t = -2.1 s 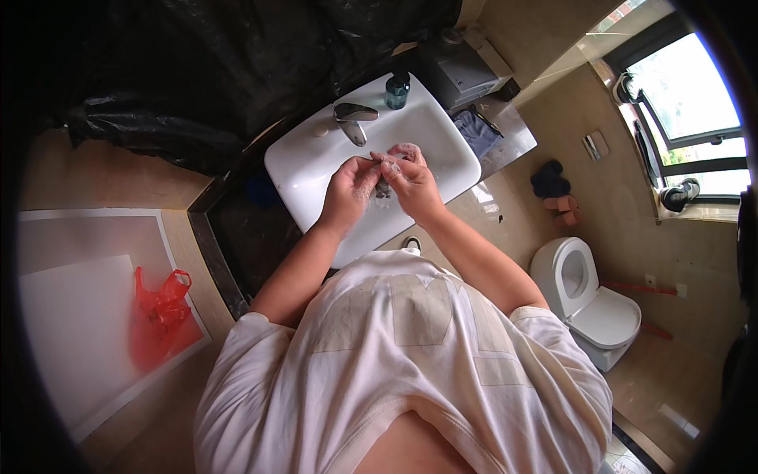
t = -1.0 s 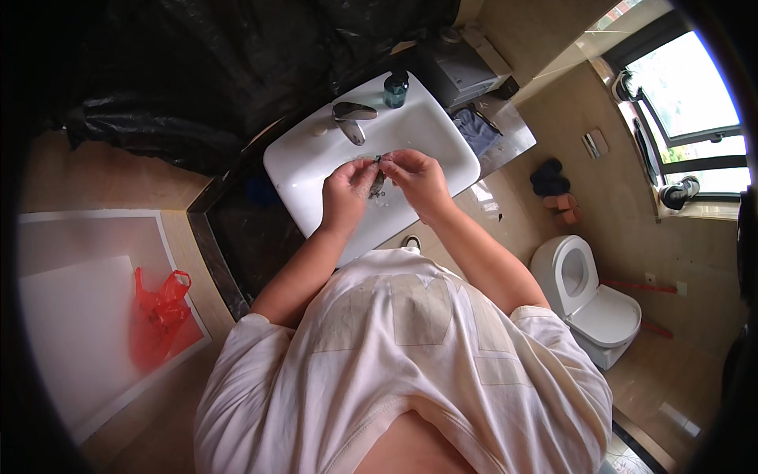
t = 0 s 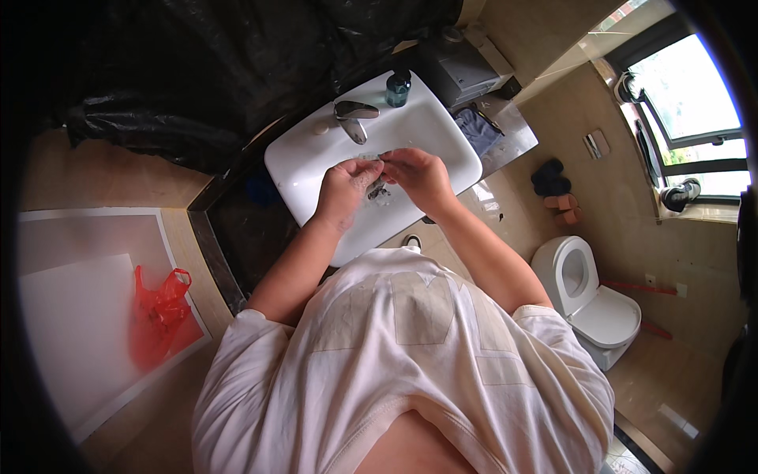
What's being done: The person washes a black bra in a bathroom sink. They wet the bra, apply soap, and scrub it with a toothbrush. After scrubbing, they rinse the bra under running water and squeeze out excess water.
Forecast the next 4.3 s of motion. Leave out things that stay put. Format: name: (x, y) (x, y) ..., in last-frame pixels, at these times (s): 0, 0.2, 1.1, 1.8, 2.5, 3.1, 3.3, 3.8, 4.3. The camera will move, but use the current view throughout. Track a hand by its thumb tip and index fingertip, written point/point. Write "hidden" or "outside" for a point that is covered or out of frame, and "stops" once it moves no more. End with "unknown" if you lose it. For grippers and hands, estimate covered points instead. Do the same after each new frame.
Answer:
black fabric strap: (377, 182) (379, 186) (377, 176) (392, 165) (374, 198) (373, 188) (373, 182) (380, 164) (370, 175)
left hand: (378, 165)/(382, 165) (378, 164)/(384, 166) (373, 180)/(375, 186) (365, 163)/(366, 173) (384, 148)/(386, 159) (343, 131)/(344, 146) (331, 131)/(334, 146) (373, 157)/(370, 170) (360, 153)/(364, 147)
right hand: (385, 167)/(383, 161) (386, 169)/(383, 165) (385, 186)/(372, 163) (432, 175)/(425, 171) (384, 190)/(378, 177) (418, 190)/(410, 187) (426, 189)/(421, 185) (370, 168)/(361, 140) (377, 174)/(370, 172)

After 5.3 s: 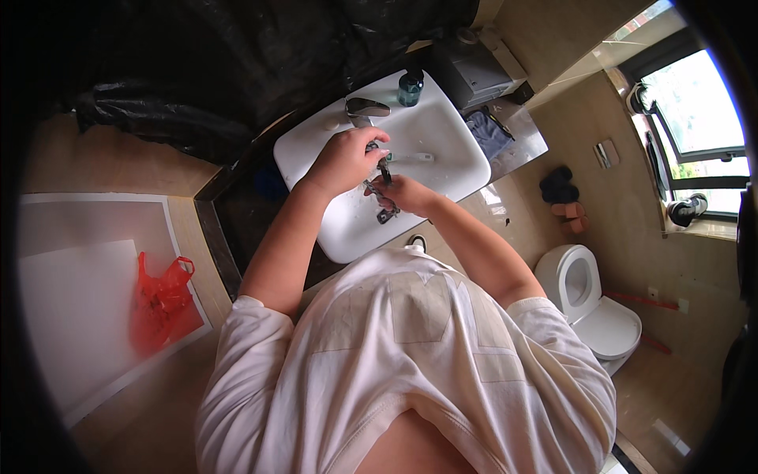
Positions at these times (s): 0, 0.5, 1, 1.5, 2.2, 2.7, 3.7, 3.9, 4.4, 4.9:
black fabric strap: (384, 184) (367, 176) (392, 192) (388, 172) (384, 195) (373, 199) stops
white scrubbing brush: (403, 156) (403, 156) (403, 156) (403, 156) (403, 156) (396, 161) (390, 204) (385, 204) (397, 180) (390, 206)
left hand: (382, 152)/(384, 141) (335, 156)/(337, 150) (394, 197)/(396, 156) (384, 180)/(386, 163) (371, 205)/(371, 197) (364, 219)/(364, 214) (364, 221)/(365, 224) stops
right hand: (373, 185)/(367, 196) (398, 180)/(400, 190) (387, 187)/(388, 187) (396, 186)/(395, 178) (397, 192)/(397, 189) (390, 175)/(383, 163) (394, 205)/(392, 199) (398, 202)/(377, 201) (411, 183)/(390, 177) (409, 207)/(387, 204)

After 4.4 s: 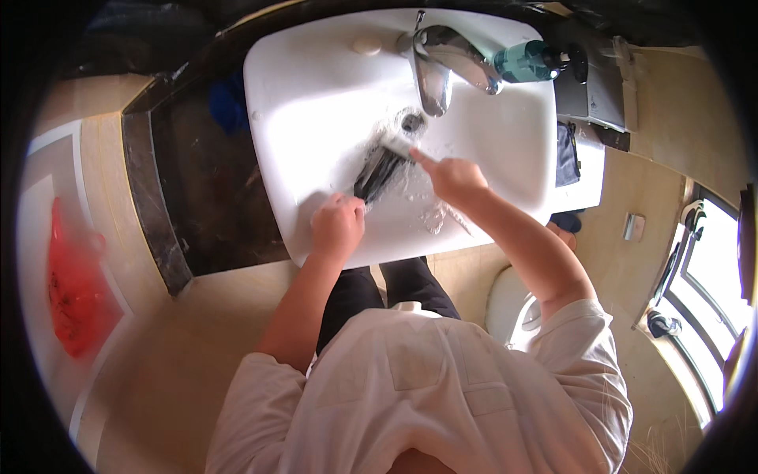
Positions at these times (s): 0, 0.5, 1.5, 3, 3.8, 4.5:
white scrubbing brush: (423, 160) (400, 199) (430, 160) (415, 159) (406, 195) (428, 170)
right hand: (442, 176)/(414, 151) (426, 211)/(395, 191) (447, 183)/(423, 151) (432, 182)/(402, 158) (430, 206)/(403, 189) (445, 186)/(420, 161)

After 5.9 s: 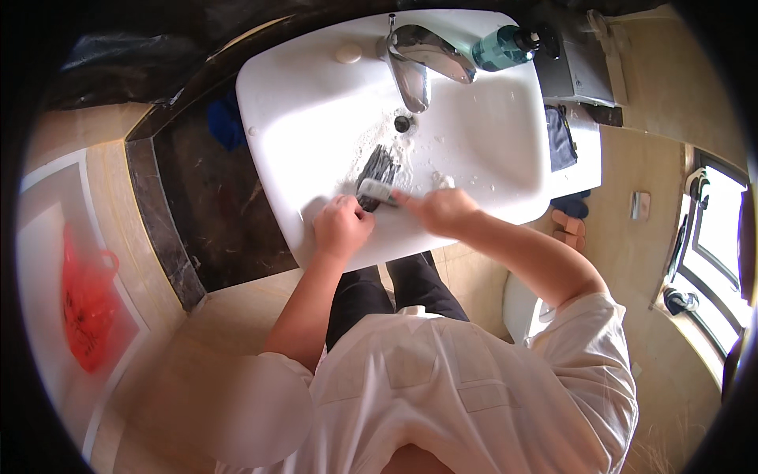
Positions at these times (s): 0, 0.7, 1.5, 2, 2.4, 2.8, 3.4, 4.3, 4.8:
black fabric strap: (377, 174) (376, 177) (365, 151) (376, 183) (382, 180) (382, 182) stops
white scrubbing brush: (403, 199) (437, 157) (449, 173) (405, 199) (391, 201) (403, 204) (419, 185) (400, 206) (413, 167)
left hand: (363, 212)/(357, 216) (363, 213)/(357, 217) (355, 168)/(365, 160) (373, 237)/(375, 227) (370, 227)/(372, 222) (370, 225)/(371, 221) (371, 227)/(371, 223) stops
right hand: (426, 206)/(399, 191) (450, 169)/(431, 144) (455, 183)/(446, 163) (418, 213)/(401, 195) (418, 199)/(391, 187) (427, 209)/(400, 198) (432, 204)/(413, 186) (418, 213)/(395, 198) (426, 179)/(401, 161)

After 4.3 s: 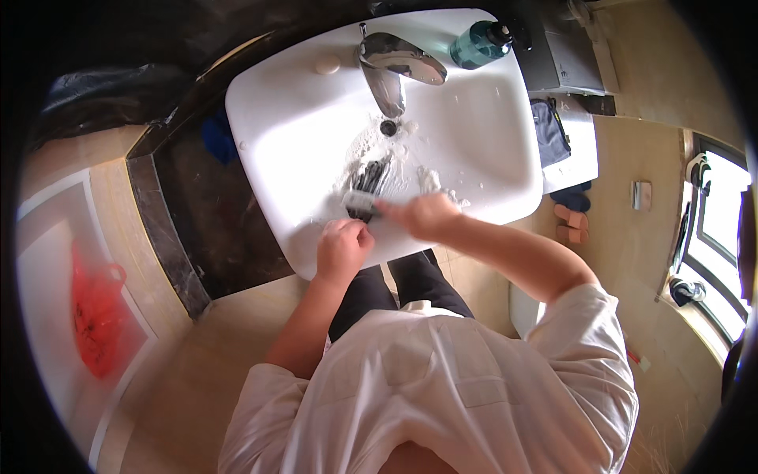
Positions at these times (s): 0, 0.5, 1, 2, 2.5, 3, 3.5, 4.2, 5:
black fabric strap: (368, 187) (367, 192) (370, 197) (372, 197) (372, 194) (378, 195) (383, 213) (372, 194) (374, 193)
white scrubbing brush: (391, 210) (401, 170) (407, 179) (405, 177) (419, 163) (392, 182) (405, 189) (397, 211) (424, 157)
left hand: (363, 235)/(362, 233) (363, 235)/(362, 232) (364, 234)/(363, 234) (364, 235)/(363, 234) (361, 235)/(363, 229) (391, 231)/(391, 220) (386, 221)/(385, 187) (363, 223)/(361, 213) (364, 220)/(363, 219)
right hand: (408, 215)/(386, 202) (414, 181)/(388, 165) (424, 187)/(402, 171) (419, 187)/(399, 173) (422, 169)/(415, 155) (384, 208)/(383, 205) (407, 211)/(393, 208) (414, 219)/(393, 204) (435, 168)/(415, 145)

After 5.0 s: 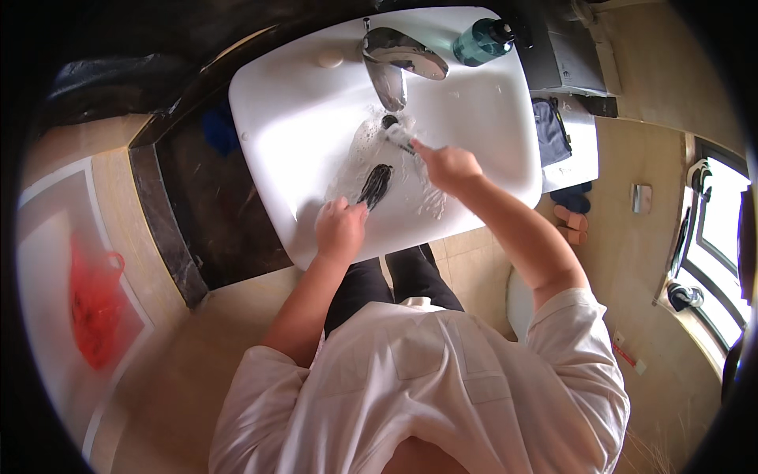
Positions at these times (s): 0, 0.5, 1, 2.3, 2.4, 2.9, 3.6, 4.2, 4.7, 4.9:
white scrubbing brush: (424, 152) (402, 189) (400, 191) (389, 192) (389, 193) (406, 159) (409, 156) (408, 160) (404, 172) (394, 187)
left hand: (363, 213)/(363, 211) (362, 214)/(362, 212) (363, 207)/(362, 203) (355, 215)/(349, 206) (350, 210)/(337, 187) (365, 218)/(355, 208) stops
right hand: (435, 163)/(416, 140) (419, 198)/(395, 183) (421, 201)/(394, 186) (399, 201)/(381, 186) (398, 203)/(380, 186) (418, 173)/(397, 153) (418, 175)/(393, 157) (426, 170)/(400, 152) (419, 180)/(398, 166) (409, 193)/(385, 180)

